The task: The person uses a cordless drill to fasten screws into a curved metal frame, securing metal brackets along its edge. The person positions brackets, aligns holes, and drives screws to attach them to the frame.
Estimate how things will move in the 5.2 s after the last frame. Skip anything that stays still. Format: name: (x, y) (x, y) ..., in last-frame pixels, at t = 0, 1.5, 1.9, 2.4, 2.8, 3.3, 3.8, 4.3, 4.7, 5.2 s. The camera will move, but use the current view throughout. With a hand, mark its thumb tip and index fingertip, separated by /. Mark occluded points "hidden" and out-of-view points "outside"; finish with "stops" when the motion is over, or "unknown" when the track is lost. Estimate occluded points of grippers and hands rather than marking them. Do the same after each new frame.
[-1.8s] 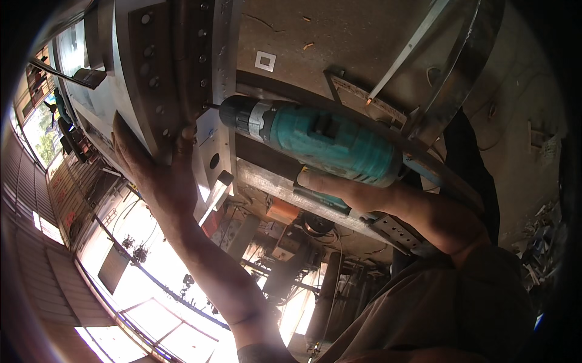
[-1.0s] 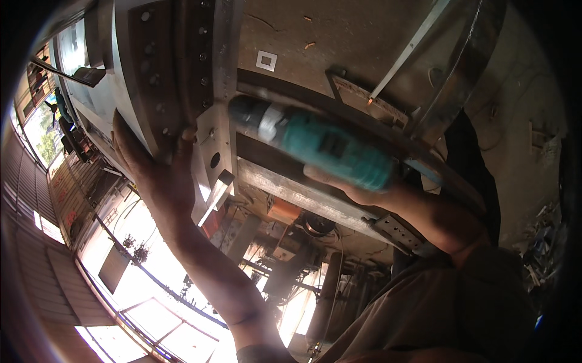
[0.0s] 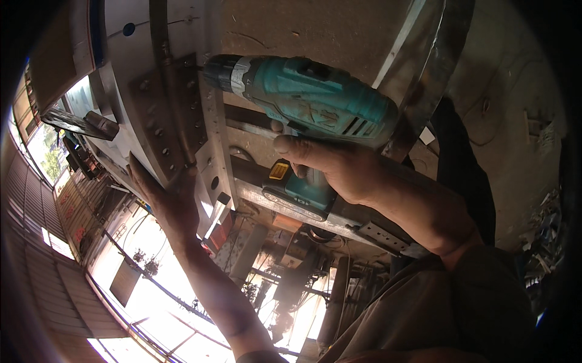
teal cordless drill: (307, 100) (311, 87) (308, 95) (434, 134) (541, 136) hidden hidden (534, 106) (529, 112) (520, 118)
left hand: (187, 170)/(132, 155) (190, 172)/(132, 156) (193, 168)/(134, 152) (195, 157)/(140, 143) (50, 103)/(50, 94) (96, 44)/(95, 40) (90, 71)/(80, 74) (84, 121)/(71, 114) (75, 150)/(62, 141) (63, 183)/(50, 173)
right hand: (275, 144)/(274, 134) (274, 141)/(273, 133) (272, 142)/(281, 138) (418, 175)/(396, 153) (531, 175)/(515, 142) unknown

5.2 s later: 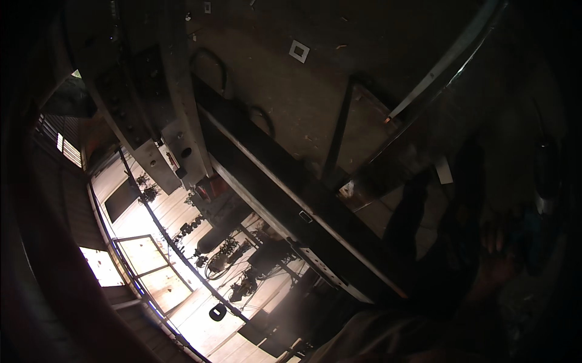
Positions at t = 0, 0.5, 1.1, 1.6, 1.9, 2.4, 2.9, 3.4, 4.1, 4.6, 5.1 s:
teal cordless drill: (537, 231) (534, 227) (525, 229) (517, 231) (537, 241) (376, 303) (316, 291) (279, 135) (269, 116) (271, 117) (263, 119)
small metal screw: hidden hidden hidden hidden hidden hidden (192, 147) (181, 76) (186, 62) stops
left hand: (70, 124)/(62, 114) (61, 149)/(52, 138) (83, 201)/(69, 189) (197, 191)/(201, 180) (224, 168)/(231, 154) (166, 155)/(177, 140) (181, 150)/(194, 144) (179, 80)/(193, 64) (177, 64)/(189, 54) stops
right hand: (508, 248)/(512, 202) (510, 245)/(509, 206) (519, 225)/(505, 214) (517, 240)/(502, 223) (510, 277)/(485, 237) (324, 336)/(322, 268) (286, 310)/(285, 252) (261, 181)/(265, 162) (251, 155)/(251, 142) (252, 157)/(253, 140) (243, 161)/(248, 144)

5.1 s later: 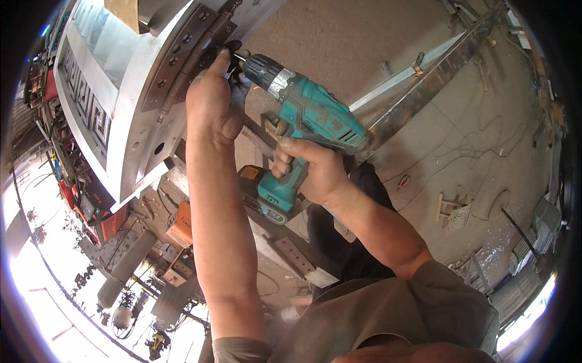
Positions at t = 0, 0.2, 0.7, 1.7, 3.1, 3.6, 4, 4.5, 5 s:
teal cordless drill: (311, 113) (314, 112) (314, 114) (303, 123) (298, 126) stops
small metal screw: (227, 52) (226, 50) (225, 51) (225, 54) (218, 53) stops
left hand: (222, 50)/(231, 48) (220, 48)/(232, 47) (216, 50)/(226, 45) (219, 53)/(225, 47) (208, 81)/(216, 75) (216, 58)/(224, 50) stops
right hand: (285, 141)/(278, 132) (285, 140)/(282, 133) (283, 142)/(280, 138) (274, 148)/(271, 140) (275, 153)/(264, 143) stops

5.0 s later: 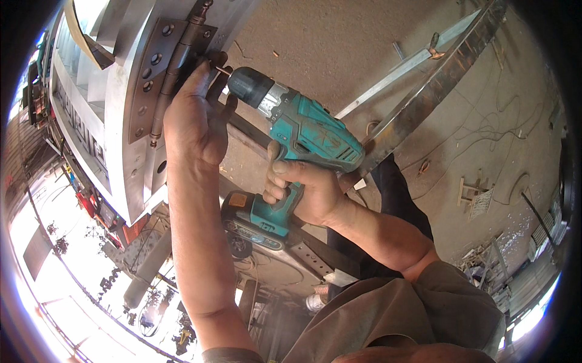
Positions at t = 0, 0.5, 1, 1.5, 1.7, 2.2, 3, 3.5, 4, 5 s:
teal cordless drill: (306, 135) (305, 135) (307, 136) (308, 136) (310, 138) (310, 141) (293, 155) (291, 155) (286, 154) (293, 153)
left hand: (203, 64)/(207, 53) (201, 65)/(206, 58) (90, 122)/(77, 108) (99, 117)/(102, 92) (100, 118)/(104, 92) (101, 122)/(108, 97) (93, 125)/(100, 103) (92, 123)/(92, 108) (92, 121)/(85, 107) (91, 124)/(92, 106)
right hand: (277, 165)/(270, 154) (275, 166)/(270, 154) (273, 170)/(269, 156) (274, 173)/(274, 158) (272, 174)/(275, 157) (274, 177)/(274, 164) (259, 183)/(257, 172) (260, 186)/(258, 168) (263, 189)/(262, 156) (263, 196)/(264, 165)

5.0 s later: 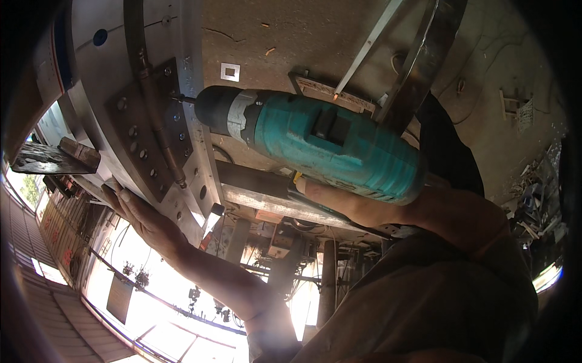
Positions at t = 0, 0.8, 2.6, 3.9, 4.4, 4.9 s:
right hand: (304, 194)/(293, 166) (295, 192)/(287, 162) (294, 182)/(300, 179) (298, 181)/(297, 172) (296, 184)/(295, 167) (293, 179)/(289, 160)

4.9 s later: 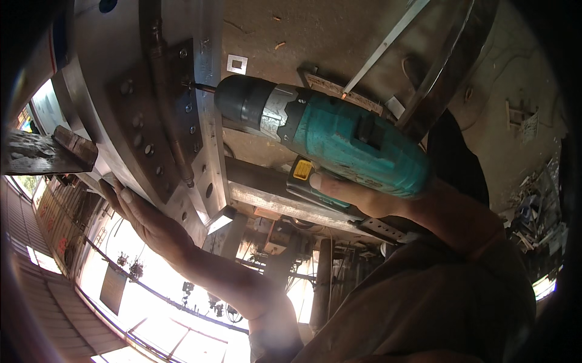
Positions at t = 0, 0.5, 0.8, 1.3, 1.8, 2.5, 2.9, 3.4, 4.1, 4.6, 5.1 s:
teal cordless drill: (341, 141) (335, 133) (328, 135) (321, 141) (313, 145) (309, 131) (305, 120) (421, 143) (528, 166) (524, 138) (552, 110)
left hand: (117, 198)/(111, 175) (117, 198)/(107, 173) (118, 197)/(105, 177) (126, 200)/(102, 176) (117, 200)/(109, 173) (114, 191)/(111, 166) (122, 184)/(115, 154) (129, 161)/(111, 142) (373, 225)/(355, 218) (346, 187)/(297, 184) (257, 84)/(217, 121)
right hand: (314, 183)/(311, 162) (310, 186)/(304, 150) (300, 186)/(293, 160) (296, 186)/(288, 155) (298, 189)/(288, 163) (294, 175)/(281, 131) (288, 173)/(279, 136) (399, 190)/(392, 188) (514, 184)/(516, 172) (515, 146)/(515, 147) (546, 119)/(547, 121)

